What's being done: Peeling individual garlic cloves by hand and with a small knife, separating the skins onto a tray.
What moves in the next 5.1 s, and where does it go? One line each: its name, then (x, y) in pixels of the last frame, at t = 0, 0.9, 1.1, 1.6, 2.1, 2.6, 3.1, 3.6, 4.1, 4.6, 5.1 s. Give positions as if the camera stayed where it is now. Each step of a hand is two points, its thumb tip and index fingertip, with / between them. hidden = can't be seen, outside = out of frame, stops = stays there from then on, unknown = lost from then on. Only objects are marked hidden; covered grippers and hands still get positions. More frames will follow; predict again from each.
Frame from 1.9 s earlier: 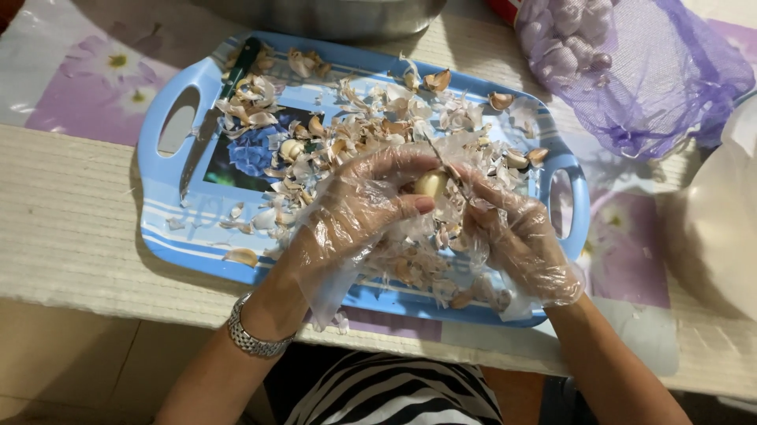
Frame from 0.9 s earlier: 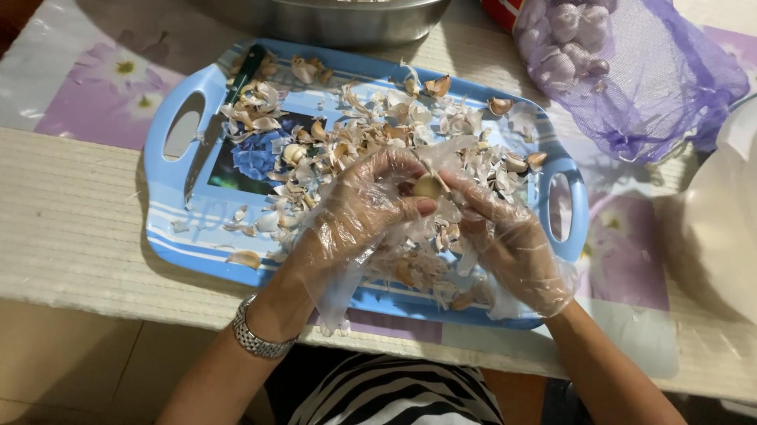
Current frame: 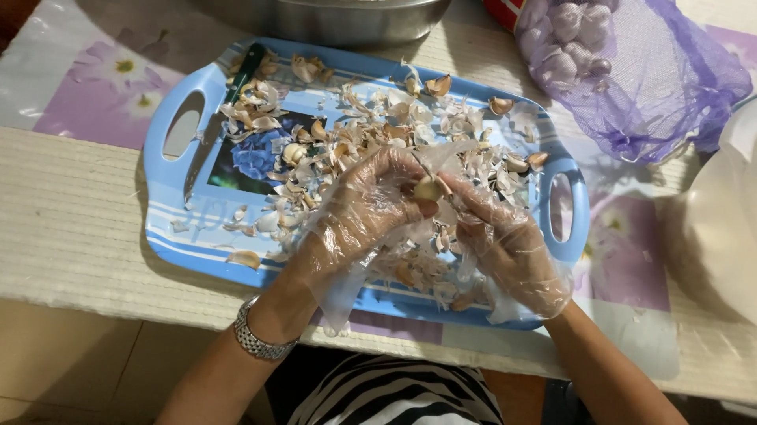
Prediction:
pale garlic clove: (429, 189) (427, 183) (427, 187) (428, 184) (425, 183) (425, 193) (439, 206) (426, 195) (416, 190) stops
small paring knife: (444, 187) (460, 182) (442, 186) (448, 176) (448, 193) (441, 187) (449, 180) (470, 181) (441, 183) (433, 189) (438, 185)
left hand: (362, 189)/(413, 166) (426, 209)/(422, 168) (417, 217)/(429, 184) (415, 197)/(435, 155) (394, 213)/(414, 167) (347, 201)/(414, 182) (374, 270)/(363, 179) (369, 184)/(417, 174) (338, 201)/(400, 168) (389, 198)/(408, 170) (367, 194)/(406, 167)
right hand: (460, 227)/(446, 197) (475, 213)/(456, 182) (463, 221)/(447, 184) (472, 217)/(461, 185) (472, 222)/(454, 172) (474, 229)/(455, 193) (466, 215)/(449, 202) (498, 206)/(468, 170) (469, 229)/(461, 183) (456, 224)/(444, 178) (460, 230)/(449, 186)

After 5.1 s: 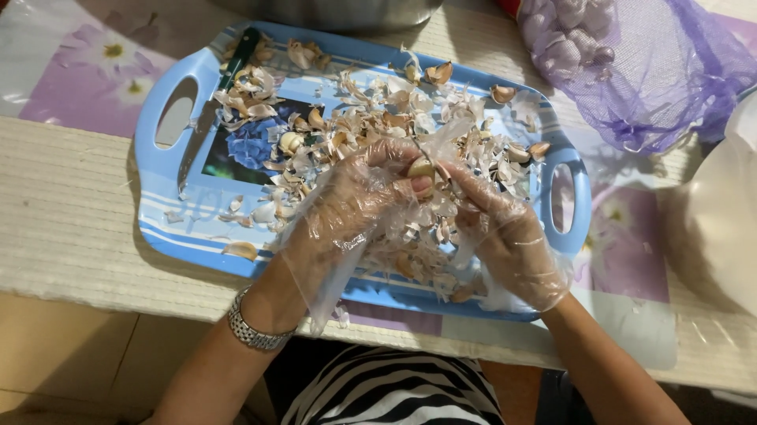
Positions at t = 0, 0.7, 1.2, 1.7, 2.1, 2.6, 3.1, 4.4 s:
small paring knife: (441, 174) (461, 179) (449, 182) (453, 177) (443, 179) (439, 176) (449, 189) (440, 181)
left hand: (370, 182)/(410, 154) (371, 180)/(418, 161) (410, 191)/(424, 169) (411, 189)/(428, 162) (378, 141)/(422, 170) (343, 172)/(413, 166) (396, 180)/(402, 166) (334, 215)/(365, 155)
right hand: (463, 220)/(453, 176) (477, 211)/(472, 168) (465, 224)/(453, 172) (476, 213)/(463, 164) (469, 219)/(448, 171) (469, 216)/(446, 171) (468, 214)/(455, 202) (471, 216)/(446, 174)

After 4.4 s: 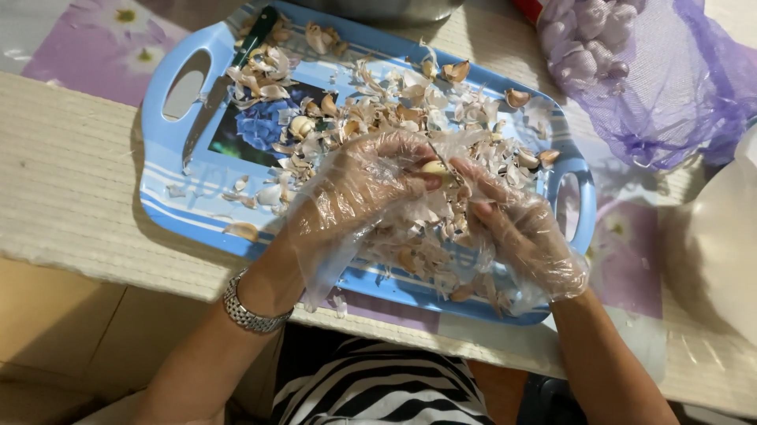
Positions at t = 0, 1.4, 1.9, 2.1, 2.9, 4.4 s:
pale garlic clove: (435, 169) (436, 165) (425, 163) (429, 166) (429, 170) (402, 210)
small paring knife: (454, 174) (442, 180) (442, 175) (445, 171) (438, 181) (420, 221)
left hand: (352, 194)/(385, 138) (366, 175)/(411, 142) (430, 175)/(424, 166) (409, 159)/(406, 155) (369, 168)/(432, 154) (359, 226)/(382, 163)
right hand: (483, 210)/(460, 167) (471, 223)/(461, 227) (473, 216)/(477, 232) (484, 211)/(455, 180) (478, 213)/(460, 177) (447, 253)/(433, 204)

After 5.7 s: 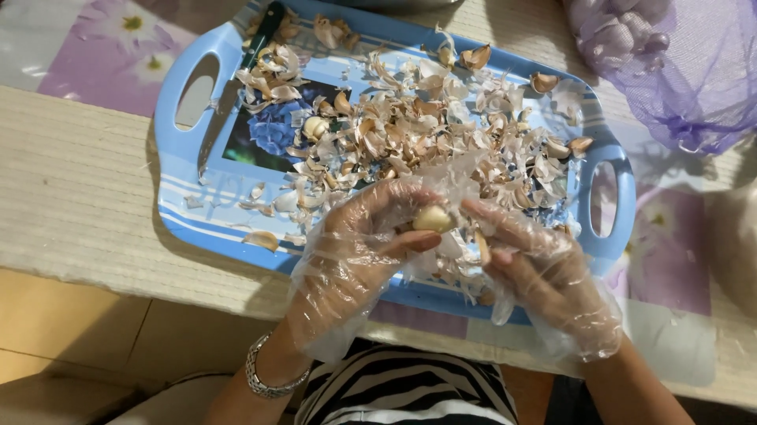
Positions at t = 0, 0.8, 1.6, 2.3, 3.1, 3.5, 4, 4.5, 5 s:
pale garlic clove: (433, 220) (434, 221) (447, 227) (438, 211) (432, 203) (441, 216) (440, 223) (443, 230) (432, 223)
small paring knife: (472, 227) (484, 196) (474, 218) (462, 229) (475, 224) (461, 237) (459, 253) (470, 239) (456, 251)
left hand: (394, 227)/(410, 195) (447, 238)/(431, 209) (464, 252)/(444, 207) (418, 244)/(415, 194) (442, 228)/(425, 176) (323, 232)/(400, 193) (439, 263)/(444, 197) (435, 248)/(444, 207) (378, 222)/(424, 200)
right hand: (498, 258)/(475, 211) (517, 237)/(494, 214) (503, 247)/(479, 206) (492, 256)/(468, 214) (499, 259)/(489, 216) (488, 265)/(476, 214) (481, 269)/(467, 218) (498, 265)/(479, 227) (481, 265)/(461, 222)

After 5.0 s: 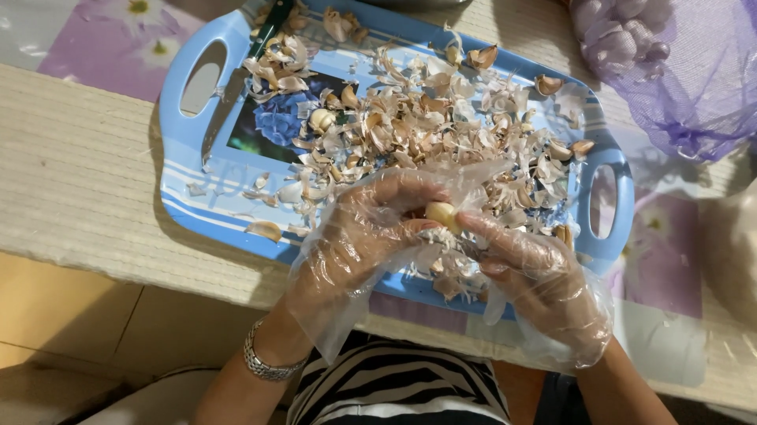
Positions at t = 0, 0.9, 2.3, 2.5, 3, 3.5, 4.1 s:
pale garlic clove: (442, 216) (439, 218) (444, 229) (448, 235) (442, 221) (436, 220) (439, 226)
small paring knife: (461, 247) (461, 247) (456, 238) (466, 233) (458, 246) (456, 244) (475, 226)
left hand: (390, 212)/(434, 194) (405, 208)/(429, 190) (439, 239)/(451, 210) (441, 245)/(454, 210) (431, 243)/(448, 197) (432, 241)/(447, 208) (432, 248)/(446, 204)
right hand: (486, 261)/(468, 218) (488, 269)/(469, 221) (491, 259)/(468, 229) (505, 263)/(473, 226) (485, 267)/(464, 225) (486, 269)/(461, 229) (510, 271)/(495, 239)

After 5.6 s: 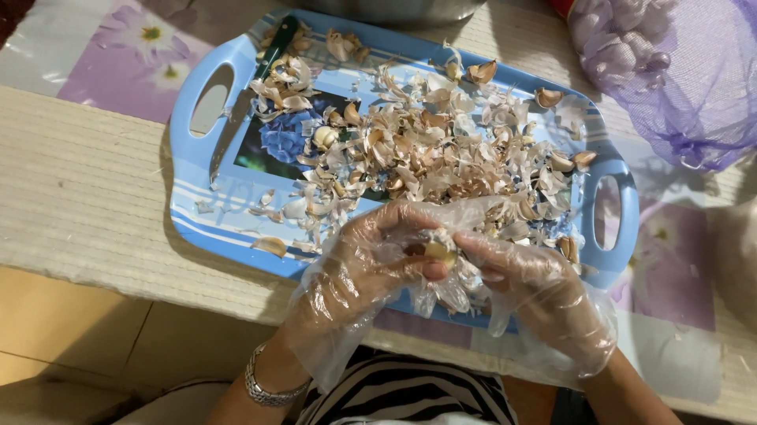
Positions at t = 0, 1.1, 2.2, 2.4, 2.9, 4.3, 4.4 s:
pale garlic clove: (440, 249) (440, 252) (443, 228) (453, 202) (449, 195) (454, 220) (450, 219)
small paring knife: (462, 254) (461, 255) (470, 245) (483, 207) (479, 232) (492, 227) (479, 237)
left hand: (404, 251)/(426, 229) (440, 275)/(436, 235) (428, 249)/(444, 204) (416, 229)/(458, 167) (439, 210)/(455, 173) (435, 221)/(449, 197) (414, 205)/(438, 197)
right hand: (502, 289)/(474, 255) (516, 277)/(471, 245) (504, 267)/(476, 210) (544, 214)/(527, 216) (514, 253)/(490, 214) (513, 252)/(495, 206) (502, 261)/(487, 217)

